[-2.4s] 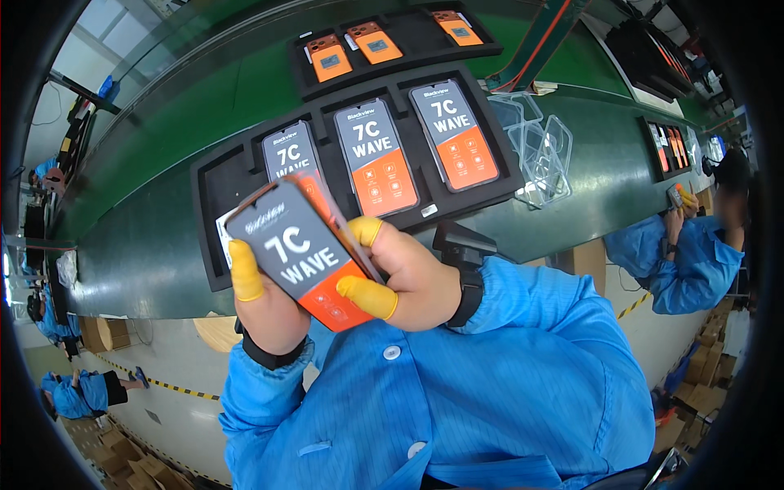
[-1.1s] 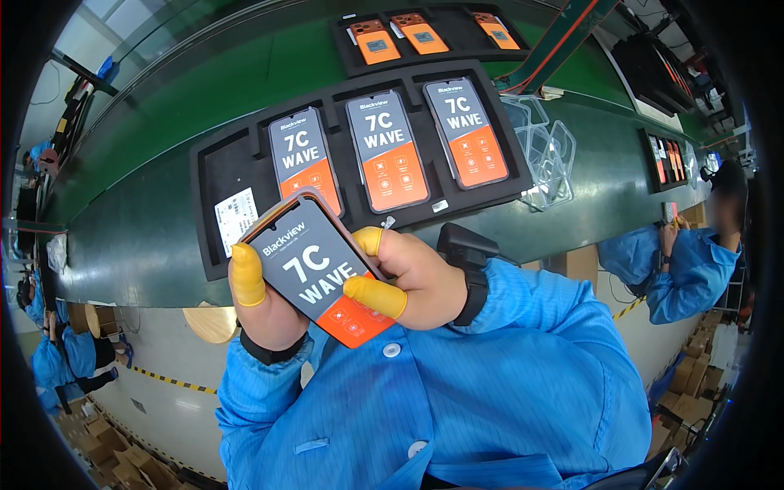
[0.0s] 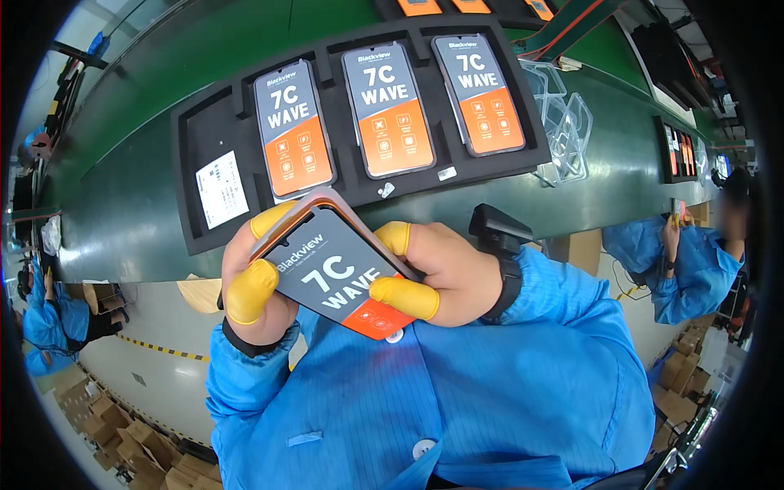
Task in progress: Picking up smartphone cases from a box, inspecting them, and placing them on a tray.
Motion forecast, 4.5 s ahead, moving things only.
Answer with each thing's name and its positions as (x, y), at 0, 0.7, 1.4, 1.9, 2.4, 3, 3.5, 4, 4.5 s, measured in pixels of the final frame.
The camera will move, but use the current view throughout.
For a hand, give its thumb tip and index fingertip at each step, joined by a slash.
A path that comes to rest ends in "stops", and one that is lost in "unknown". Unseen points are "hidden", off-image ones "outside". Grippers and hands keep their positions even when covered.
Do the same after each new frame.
orange 7C Wave smartphone in clear case: (333, 267) (368, 284) (368, 281) (369, 280) (338, 239) (308, 199) (294, 223) (288, 229) (281, 238)
left hand: (244, 261)/(291, 203) (308, 265)/(331, 225) (319, 272)/(314, 265) (318, 264)/(323, 232) (322, 268)/(322, 221) (279, 260)/(298, 210) (305, 273)/(316, 219) (310, 278)/(327, 234) (297, 286)/(307, 231)
right hand: (377, 293)/(368, 263) (354, 250)/(342, 209) (373, 243)/(357, 217) (368, 238)/(356, 215) (372, 250)/(357, 224) (371, 270)/(347, 241) (359, 282)/(337, 264) (353, 273)/(332, 260) (353, 281)/(338, 276)

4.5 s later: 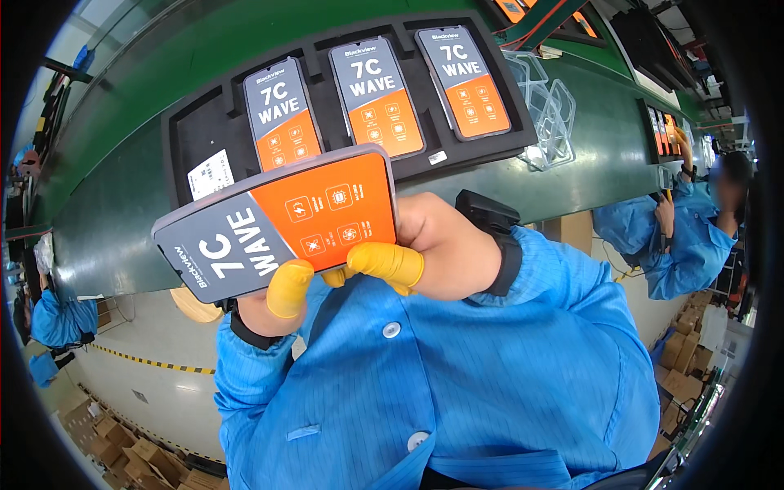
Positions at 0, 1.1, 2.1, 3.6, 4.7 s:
orange 7C Wave smartphone in clear case: (277, 225) (322, 187) (402, 197) (327, 208) (259, 261)
left hand: (295, 273)/(302, 218) (262, 255)/(299, 227) (340, 272)/(358, 264) (243, 225)/(266, 212) (183, 278)/(192, 237)
right hand: (351, 264)/(336, 263) (382, 228)/(369, 234) (380, 264)/(356, 257) (413, 227)/(385, 217) (343, 267)/(324, 240)

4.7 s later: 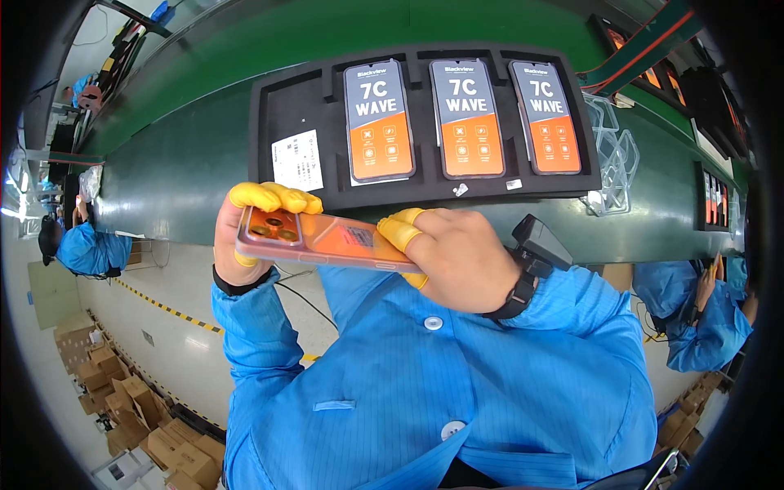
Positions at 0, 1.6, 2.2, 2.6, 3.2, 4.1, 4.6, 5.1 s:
orange 7C Wave smartphone in clear case: (333, 240) (357, 181) (304, 124) (293, 130) (300, 142) stops
orange 7C Wave smartphone in clear case: (379, 120) (379, 120) (379, 120) (379, 120) (369, 120) (417, 103) (376, 122) (378, 121)
left hand: (257, 237)/(273, 202) (346, 212)/(353, 191) (286, 117)/(293, 119) (276, 123)/(278, 121) (287, 153)/(262, 148) (259, 172)/(252, 157) stops
right hand: (407, 264)/(397, 235) (398, 245)/(395, 260) (407, 264)/(395, 259) (439, 246)/(425, 227) (363, 136)/(380, 107) (420, 91)/(427, 73) (358, 117)/(376, 89) (443, 119)/(460, 88)

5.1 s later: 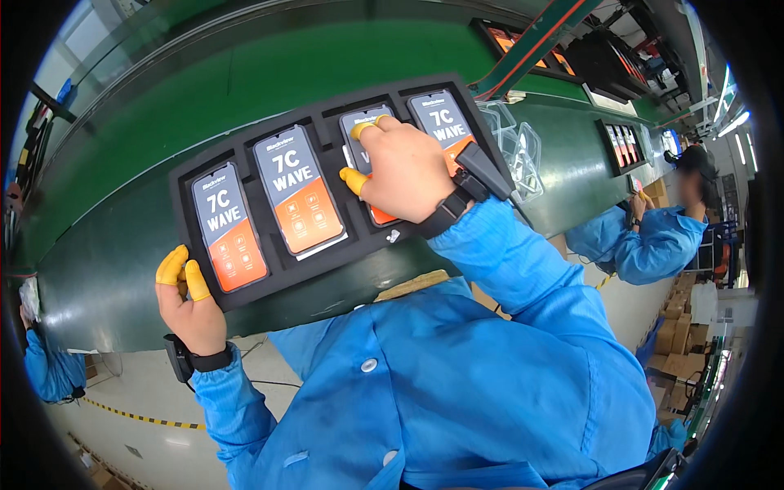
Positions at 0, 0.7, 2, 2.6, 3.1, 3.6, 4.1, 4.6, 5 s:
orange 7C Wave smartphone in clear case: (299, 189) (299, 189) (299, 189) (299, 189) (299, 189) (299, 189) (291, 192) (291, 189) (291, 202)
orange 7C Wave smartphone in clear case: (379, 164) (415, 147) (379, 169) (379, 169) (379, 169) (379, 169) (371, 171) (371, 167) (372, 180)
orange 7C Wave smartphone in clear case: (448, 138) (448, 138) (478, 131) (480, 132) (445, 138) (449, 144) (450, 145) (450, 143) (454, 154)
stack of black foam trays: (342, 181) (342, 181) (342, 181) (342, 181) (342, 181) (334, 185) (331, 187) (333, 184) (332, 197)
left hand: (190, 266)/(183, 252) (186, 266)/(183, 251) (179, 270)/(176, 255) (180, 273)/(176, 259) (181, 267)/(177, 253) (175, 266)/(170, 243) (174, 240)/(198, 230) (172, 232)/(200, 227) (174, 246)/(194, 235)
right hand: (358, 171)/(368, 138) (410, 138)/(410, 125) (482, 118)/(478, 113) (487, 119)/(480, 115) (438, 143)/(456, 125) (486, 158)/(493, 138) (492, 134)/(467, 141) (498, 152)/(478, 170) (504, 164)/(481, 174)

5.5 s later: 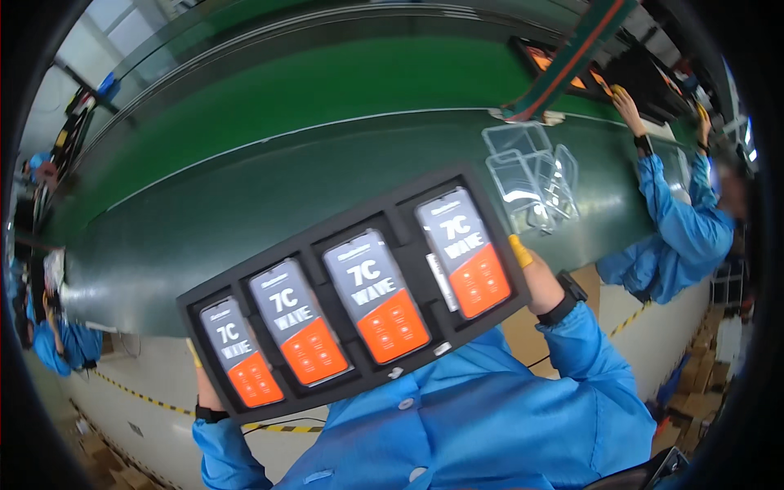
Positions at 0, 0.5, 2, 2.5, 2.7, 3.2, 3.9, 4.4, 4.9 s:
orange 7C Wave smartphone in clear case: (240, 353) (257, 355) (364, 430) (430, 462) (448, 483) (455, 482) (427, 444) stops
orange 7C Wave smartphone in clear case: (298, 322) (314, 316) (326, 401) (374, 473) outside outside (397, 464) stops
orange 7C Wave smartphone in clear case: (376, 296) (381, 287) (317, 396) outside outside outside outside stops
orange 7C Wave smartphone in clear case: (463, 252) (465, 236) (289, 386) outside outside outside outside stops
stack of black foam trays: (343, 311) (346, 304) (325, 402) (348, 486) outside outside (381, 480) stops
left hand: (202, 340)/(231, 327) (209, 351)/(239, 333) outside/(361, 486) (459, 486)/(428, 482) (477, 487)/(447, 486) (485, 475)/(467, 476) (457, 442)/(443, 442) (449, 434)/(437, 433) (446, 434)/(433, 433)
right hand: (514, 238)/(489, 251) (492, 212)/(464, 219) (228, 217)/(231, 250) (188, 452)/(217, 457) outside outside outside outside outside

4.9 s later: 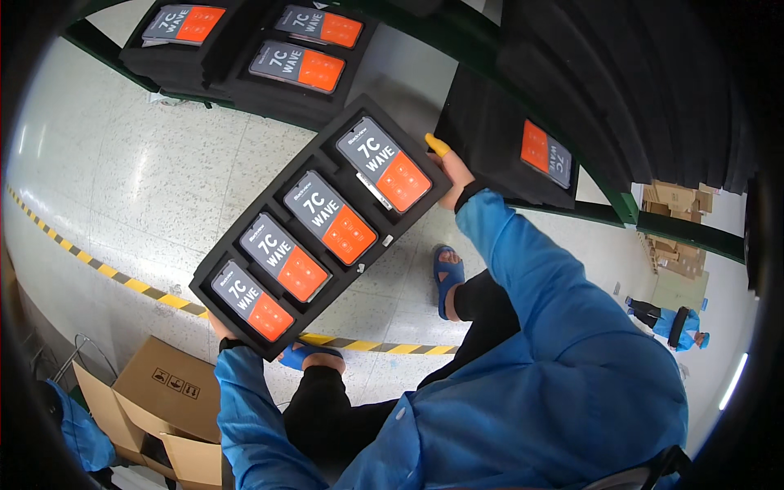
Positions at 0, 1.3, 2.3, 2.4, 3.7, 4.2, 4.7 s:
orange 7C Wave smartphone in clear case: (251, 301) (303, 311) (379, 147) (384, 131) hidden hidden hidden
orange 7C Wave smartphone in clear case: (284, 258) (316, 261) (393, 100) (394, 89) hidden hidden hidden
orange 7C Wave smartphone in clear case: (383, 164) (373, 148) hidden hidden hidden hidden hidden
stack of black foam trays: (311, 235) (331, 233) (394, 87) (395, 76) hidden hidden hidden
left hand: (213, 290)/(227, 276) (272, 309)/(286, 294) (323, 175)/(349, 165) (327, 159)/(350, 147) (291, 354)/(309, 333) (298, 446)/(302, 434) (388, 451)/(389, 441)
right hand: (433, 138)/(416, 154) (420, 179)/(396, 175) (504, 305)/(506, 278) (505, 300)/(507, 275) (463, 193)/(455, 196) (275, 284)/(278, 263) (109, 343)/(111, 341)

